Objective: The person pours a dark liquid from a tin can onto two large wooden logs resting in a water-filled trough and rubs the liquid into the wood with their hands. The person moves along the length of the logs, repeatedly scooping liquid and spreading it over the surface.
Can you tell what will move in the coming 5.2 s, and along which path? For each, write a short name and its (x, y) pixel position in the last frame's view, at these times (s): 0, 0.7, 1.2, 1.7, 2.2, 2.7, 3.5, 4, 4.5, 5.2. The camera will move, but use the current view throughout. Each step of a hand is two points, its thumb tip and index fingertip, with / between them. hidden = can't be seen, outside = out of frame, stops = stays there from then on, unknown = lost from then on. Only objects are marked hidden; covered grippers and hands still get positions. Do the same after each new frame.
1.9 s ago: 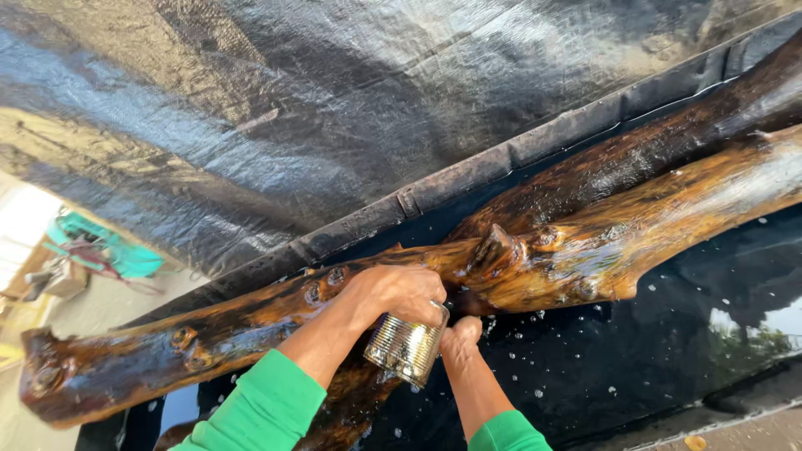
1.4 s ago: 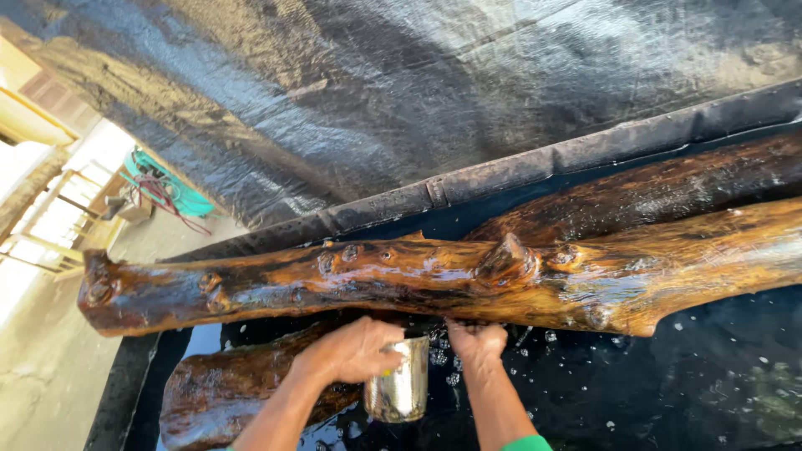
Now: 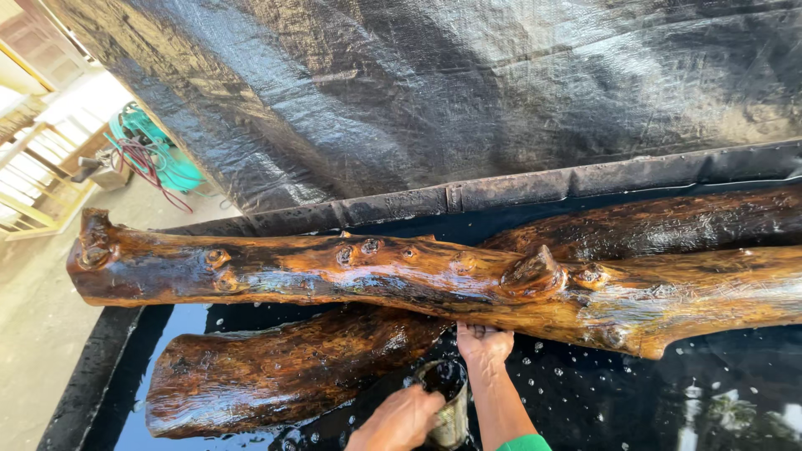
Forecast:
ribbed metal tin can: (444, 403) (436, 332) (445, 326) (434, 325) (432, 325) (432, 325) (431, 329) stops
left hand: (437, 421)/(429, 415) (427, 347)/(418, 339) (434, 338)/(426, 333) (425, 336)/(418, 328) (423, 335)/(416, 328) (425, 331)/(417, 324) (420, 322)/(417, 318) (419, 320)/(419, 321) (422, 320)/(424, 321) (425, 326)/(425, 324)
right hand: (516, 314)/(493, 293) (518, 307)/(510, 282) (515, 305)/(508, 295) (508, 329)/(503, 325) (519, 341)/(501, 336) (512, 340)/(501, 339) (487, 326)/(485, 332) (475, 293)/(465, 290) (473, 289)/(459, 281) (488, 300)/(470, 286)

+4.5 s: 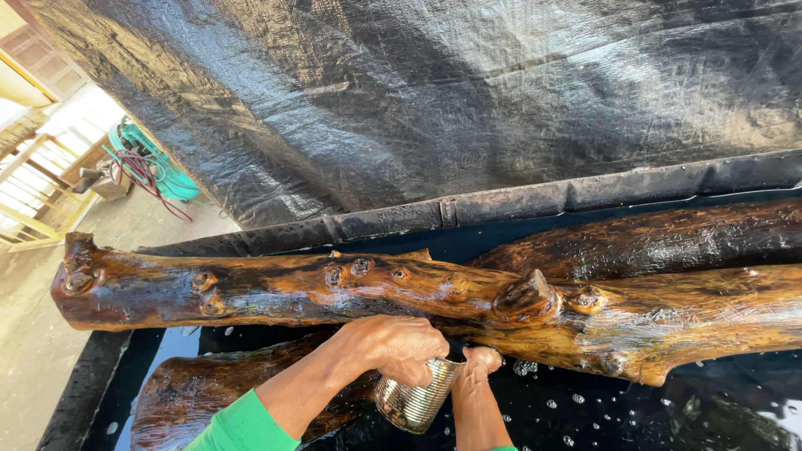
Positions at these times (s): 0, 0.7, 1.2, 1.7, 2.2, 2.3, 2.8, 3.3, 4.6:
ribbed metal tin can: (417, 390) (422, 385) outside outside outside outside outside outside outside
left hand: (408, 370)/(410, 370) (410, 378)/(411, 373) outside outside outside outside outside outside outside
right hand: (467, 320)/(453, 312) (483, 332)/(464, 317) (463, 366)/(462, 366) (439, 368)/(440, 369) (439, 367)/(439, 368) (440, 366)/(440, 367) (438, 372)/(439, 368) (439, 369)/(439, 367) (458, 368)/(444, 357)

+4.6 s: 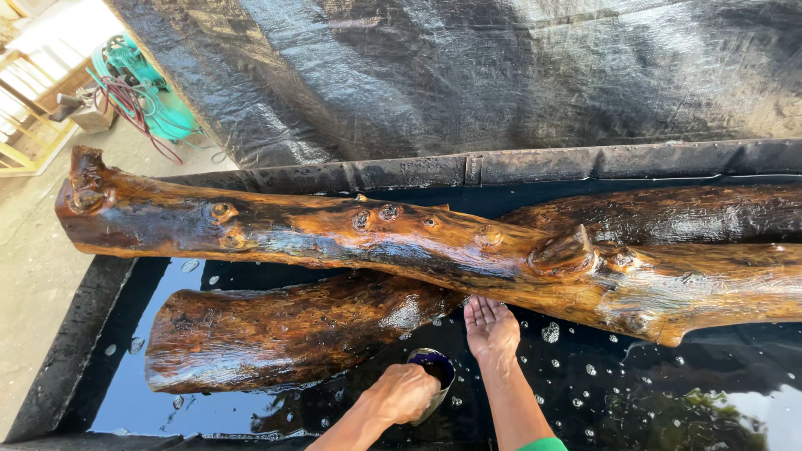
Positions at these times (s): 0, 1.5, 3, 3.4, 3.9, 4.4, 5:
ribbed metal tin can: (429, 382) (492, 297) (441, 370) (441, 389) (448, 397) (477, 377) (463, 398)
left hand: (411, 399)/(413, 401) (498, 280)/(492, 279) (440, 365)/(427, 368) (429, 382)/(421, 385) (440, 393)/(425, 389) (473, 401)/(465, 395) (466, 424)/(455, 419)
right hand: (502, 298)/(487, 289) (514, 268)/(497, 248) (525, 307)/(501, 288) (530, 327)/(504, 309) (541, 334)/(515, 314) (560, 314)/(540, 303) (514, 298)/(513, 307)

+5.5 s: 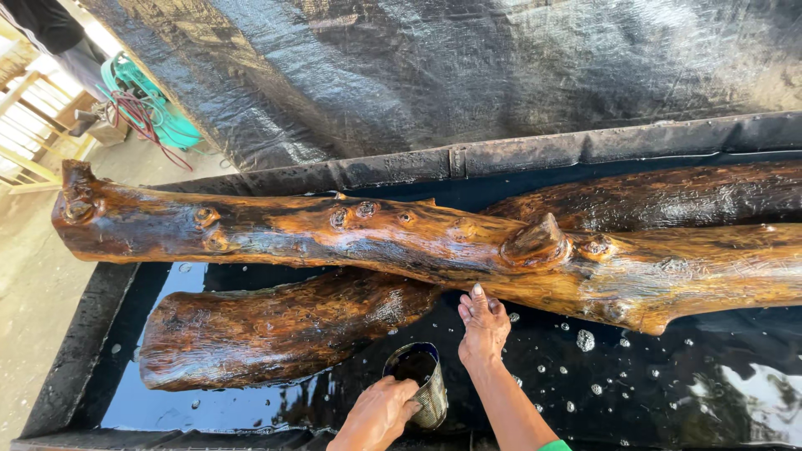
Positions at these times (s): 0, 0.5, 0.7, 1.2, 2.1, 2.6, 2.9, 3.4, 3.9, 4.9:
ribbed metal tin can: (419, 385) (424, 380) (435, 379) (477, 372) (526, 372) (544, 377) (572, 365) (606, 361) (613, 360) (623, 368)
left hand: (417, 411)/(411, 401) (424, 406)/(419, 400) (437, 402)/(431, 395) (475, 394)/(468, 392) (523, 394)/(510, 391) (539, 402)/(523, 394) (561, 386)/(547, 375) (604, 373)/(590, 357) (606, 365)/(593, 352) (619, 354)/(614, 349)
right hand: (478, 287)/(478, 290) (496, 298)/(492, 296) (566, 315)/(535, 307) (637, 327)/(602, 309) (626, 323)/(605, 311) (632, 319)/(606, 315) (634, 315)/(607, 308) (632, 321)/(605, 312) (629, 313)/(612, 306) (682, 341)/(627, 313)

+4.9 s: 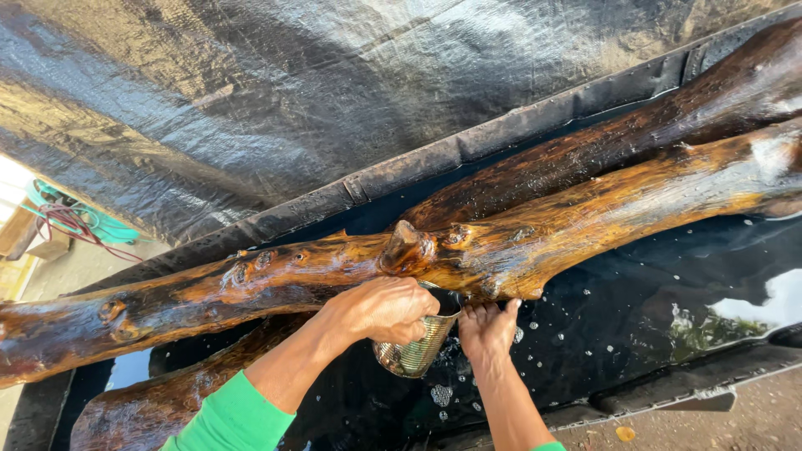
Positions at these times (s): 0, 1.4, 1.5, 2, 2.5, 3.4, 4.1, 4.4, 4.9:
ribbed metal tin can: (417, 337) (428, 273) (424, 273) (379, 262) (453, 268) (555, 275) (418, 373) (413, 372) (449, 346)
left hand: (410, 325)/(410, 323) (446, 245)/(430, 245) (443, 247)/(425, 247) (397, 230)/(384, 228) (476, 238)/(461, 236) (559, 245)/(533, 244) (403, 371)/(396, 356) (402, 371)/(393, 359) (455, 364)/(445, 360)
right hand: (518, 296)/(481, 286) (560, 288)/(537, 250) (563, 286)/(533, 251) (552, 276)/(531, 247) (562, 266)/(548, 246) (604, 252)/(572, 245) (568, 258)/(540, 255) (563, 269)/(527, 267) (613, 252)/(565, 250)

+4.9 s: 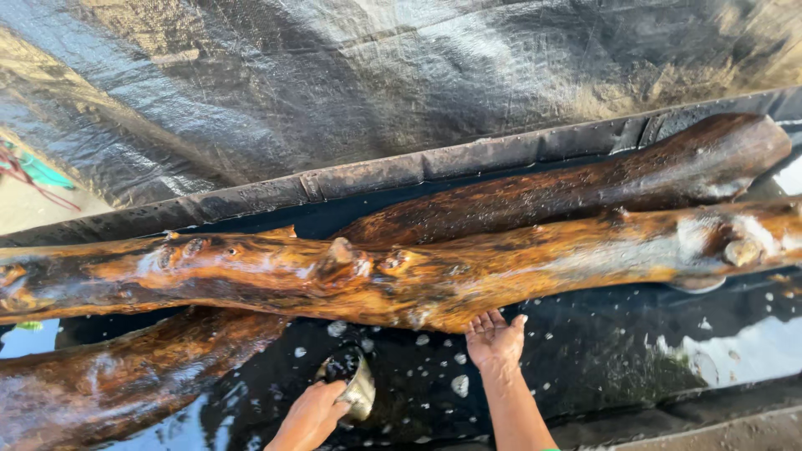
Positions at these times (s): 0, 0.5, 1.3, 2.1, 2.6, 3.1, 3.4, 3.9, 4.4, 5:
ribbed metal tin can: (347, 383) (469, 362) (573, 296) (589, 290) (670, 276) (741, 272) (738, 282) (652, 292) (542, 308) (479, 347)
left hand: (348, 404)/(341, 398) (468, 380)/(455, 356) (567, 302)/(560, 295) (586, 294)/(577, 287) (663, 267)/(654, 266) (739, 259)/(724, 257) (738, 268)/(723, 265) (660, 280)/(634, 272) (552, 289)/(525, 280) (474, 349)/(450, 351)
right hand: (525, 313)/(485, 300) (599, 271)/(551, 245) (584, 250)/(559, 234) (611, 252)/(580, 237) (655, 251)/(628, 233) (682, 251)/(662, 234) (693, 253)/(668, 235) (637, 264)/(601, 250) (589, 266)/(552, 256) (584, 285)/(538, 285)

